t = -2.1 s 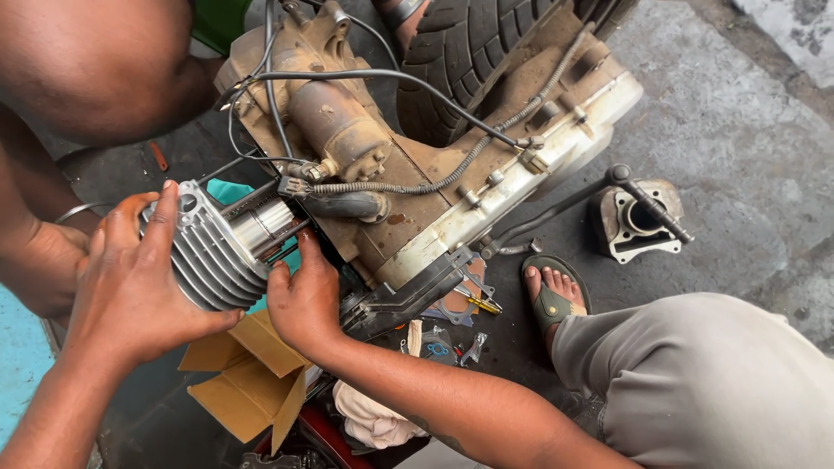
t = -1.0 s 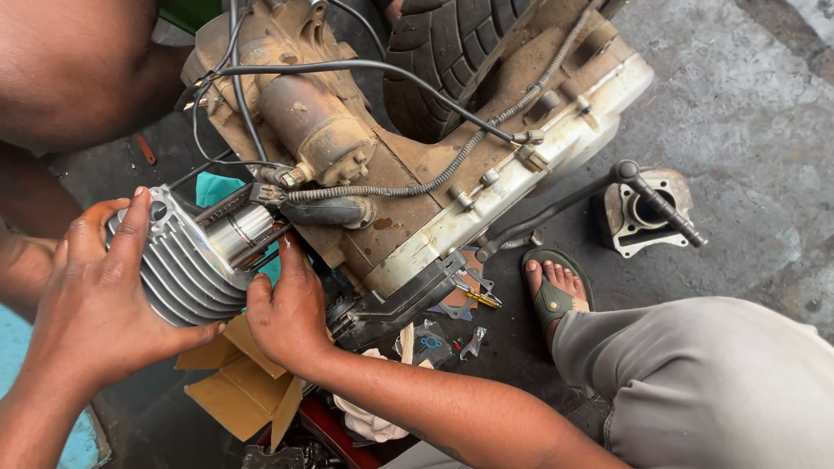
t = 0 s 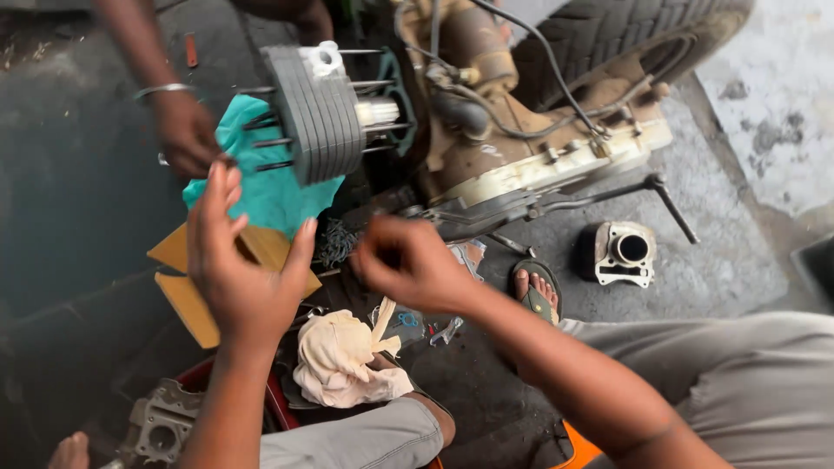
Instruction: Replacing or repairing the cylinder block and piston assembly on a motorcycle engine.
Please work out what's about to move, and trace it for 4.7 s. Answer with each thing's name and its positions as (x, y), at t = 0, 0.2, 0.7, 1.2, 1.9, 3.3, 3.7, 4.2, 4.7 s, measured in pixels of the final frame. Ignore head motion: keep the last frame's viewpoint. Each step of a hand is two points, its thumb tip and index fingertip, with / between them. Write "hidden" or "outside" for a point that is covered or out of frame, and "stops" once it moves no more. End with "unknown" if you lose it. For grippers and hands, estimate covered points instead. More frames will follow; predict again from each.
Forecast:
new silver finned cylinder block: (317, 113) (317, 113) (317, 113) (317, 113) (263, 131) (281, 88) (304, 66) (276, 114) (289, 109)
left hand: (306, 226)/(213, 175) (305, 215)/(197, 164) (318, 214)/(219, 174) (320, 183)/(231, 203) (228, 221)/(314, 177) (255, 106)/(323, 67) (256, 126)/(326, 80) (258, 204)/(315, 142) (270, 197)/(321, 134)
right hand: (359, 260)/(365, 263) (442, 313)/(447, 313) (454, 299)/(456, 292) (436, 318)/(430, 308) (295, 46)/(298, 51) (328, 89)/(337, 94) (320, 88)/(341, 88) (328, 77)/(337, 75) (326, 11)/(317, 2)

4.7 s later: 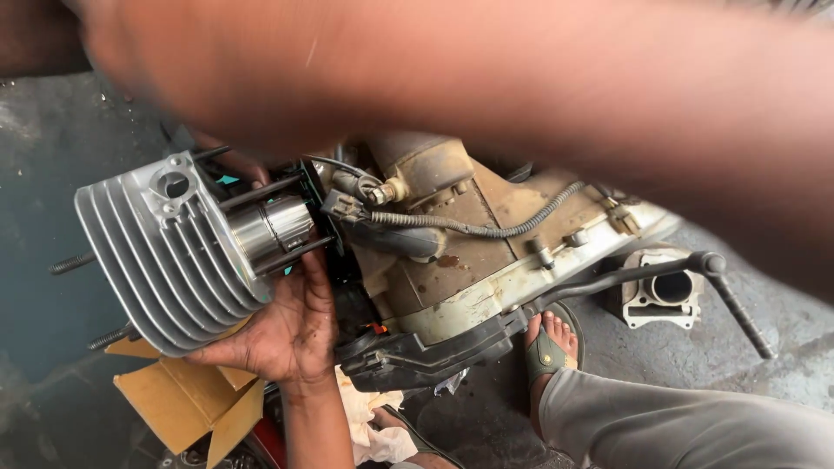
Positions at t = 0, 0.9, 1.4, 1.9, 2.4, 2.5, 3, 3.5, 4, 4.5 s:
new silver finned cylinder block: (169, 255) (160, 260) (178, 277) (218, 291) (205, 308) (212, 305) (226, 285) (226, 290) (235, 282) (238, 281)
left hand: (175, 353)/(243, 234) (167, 359)/(243, 237) (172, 368)/(252, 250) (227, 418)/(177, 417) (249, 434)/(92, 246) (250, 433)/(120, 240) (240, 399)/(112, 207) (238, 409)/(132, 217) (253, 396)/(129, 220) (252, 399)/(127, 220)
right hand: (193, 115)/(178, 100) (251, 183)/(253, 184) (480, 433)/(488, 418) (451, 403)/(441, 368) (307, 367)/(311, 275) (328, 353)/(336, 253) (333, 289)/(344, 285) (353, 298)/(344, 271) (346, 302)/(345, 277) (339, 318)/(339, 277)

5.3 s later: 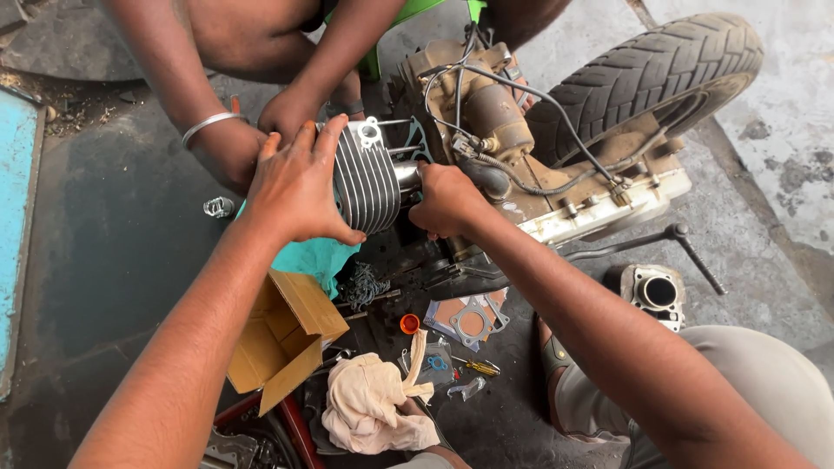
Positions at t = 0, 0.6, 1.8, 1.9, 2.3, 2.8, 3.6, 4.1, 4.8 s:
new silver finned cylinder block: (362, 179) (360, 183) (368, 172) (368, 170) (364, 170) (370, 173) (380, 161) (383, 158) (386, 163)
left hand: (356, 247)/(336, 113) (356, 260)/(342, 112) (310, 194)/(354, 165) (312, 193)/(356, 164) (299, 198)/(346, 163) (303, 196)/(348, 163) (326, 183)/(362, 153) (319, 180)/(371, 144) (327, 176)/(370, 146)
right hand: (420, 210)/(423, 168) (410, 212)/(411, 198) (321, 158)/(409, 157) (318, 160)/(411, 149) (309, 159)/(406, 150) (317, 161)/(409, 121) (326, 146)/(412, 116) (321, 143)/(422, 117) (327, 137)/(415, 117)

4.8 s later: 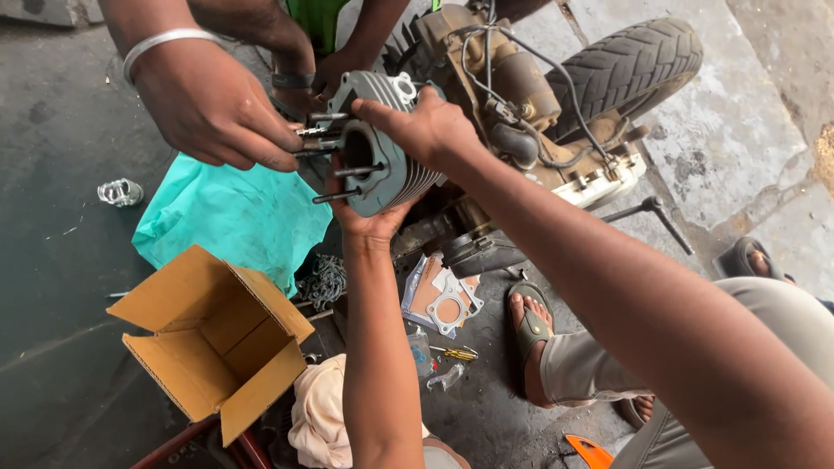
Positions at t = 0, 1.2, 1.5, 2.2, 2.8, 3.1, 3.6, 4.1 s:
new silver finned cylinder block: (387, 147) (389, 151) (388, 152) (392, 151) (404, 148) (406, 154) (421, 162) (430, 166)
left hand: (327, 156)/(370, 128) (342, 163)/(363, 151) (338, 161)/(351, 149) (349, 159)/(362, 146) (343, 168)/(333, 143) (333, 164)/(342, 132) (340, 157)/(345, 130) (373, 149)/(387, 132)
right hand: (357, 107)/(428, 99) (347, 105)/(382, 45) (368, 90)/(376, 74) (377, 88)/(385, 76) (387, 98)/(385, 81) (383, 110)/(381, 85) (381, 110)/(380, 92) (385, 96)/(393, 102)

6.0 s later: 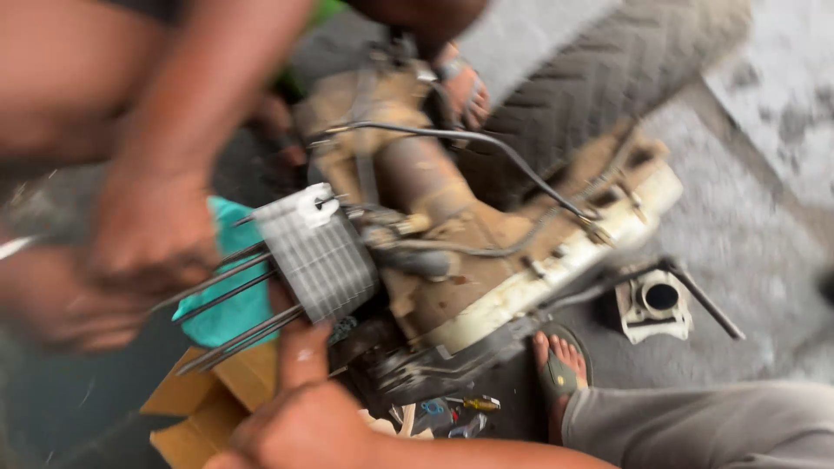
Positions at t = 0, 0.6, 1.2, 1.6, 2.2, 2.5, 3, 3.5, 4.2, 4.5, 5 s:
cream cloth rag: (387, 423) (387, 423) (387, 423) (387, 423) outside outside outside outside outside outside outside
left hand: (326, 234)/(352, 213) (347, 250)/(356, 224) (335, 273)/(340, 239) (340, 273)/(346, 239) (358, 402)/(379, 377) outside outside outside outside outside outside

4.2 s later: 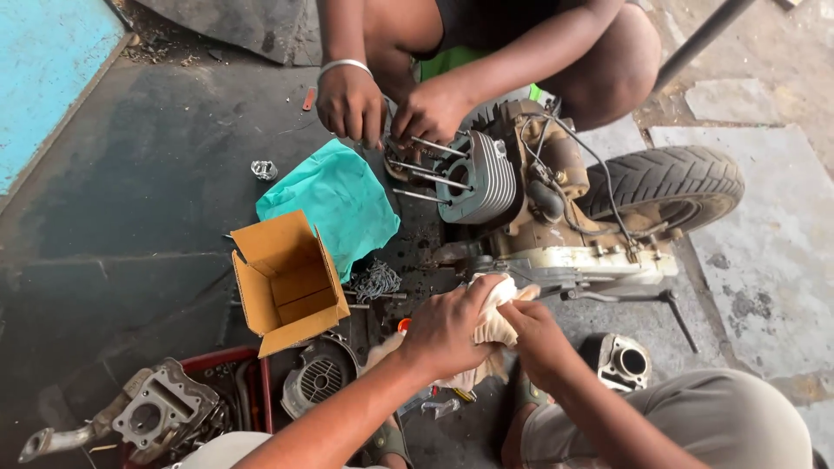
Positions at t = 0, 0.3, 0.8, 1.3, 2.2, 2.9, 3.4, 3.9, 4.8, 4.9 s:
new silver finned cylinder block: (477, 179) (477, 179) (477, 179) (477, 179) (477, 179) (477, 179) (477, 179) (500, 194) stops
cream cloth rag: (489, 326) (495, 327) (506, 372) (448, 427) (454, 412) (451, 390) (444, 397) stops
metal timing chain: hidden hidden (411, 155) (411, 155) (425, 159) (433, 151) (417, 156) (408, 150) stops
left hand: (500, 349)/(502, 276) (510, 341)/(480, 260) (396, 218)/(387, 209) (391, 155)/(391, 151) (430, 162)/(422, 142) (418, 156)/(403, 151) (420, 143)/(398, 136) (414, 140)/(383, 99) (418, 138)/(369, 96) (417, 137)/(367, 95)
right hand: (500, 304)/(487, 309) (515, 312)/(497, 270) (487, 338)/(494, 337) (450, 438)/(471, 421) (456, 433)/(465, 411) (457, 434)/(465, 421) (468, 355)/(471, 337) (467, 226)/(463, 128) (465, 225)/(472, 124) (466, 225)/(473, 123)

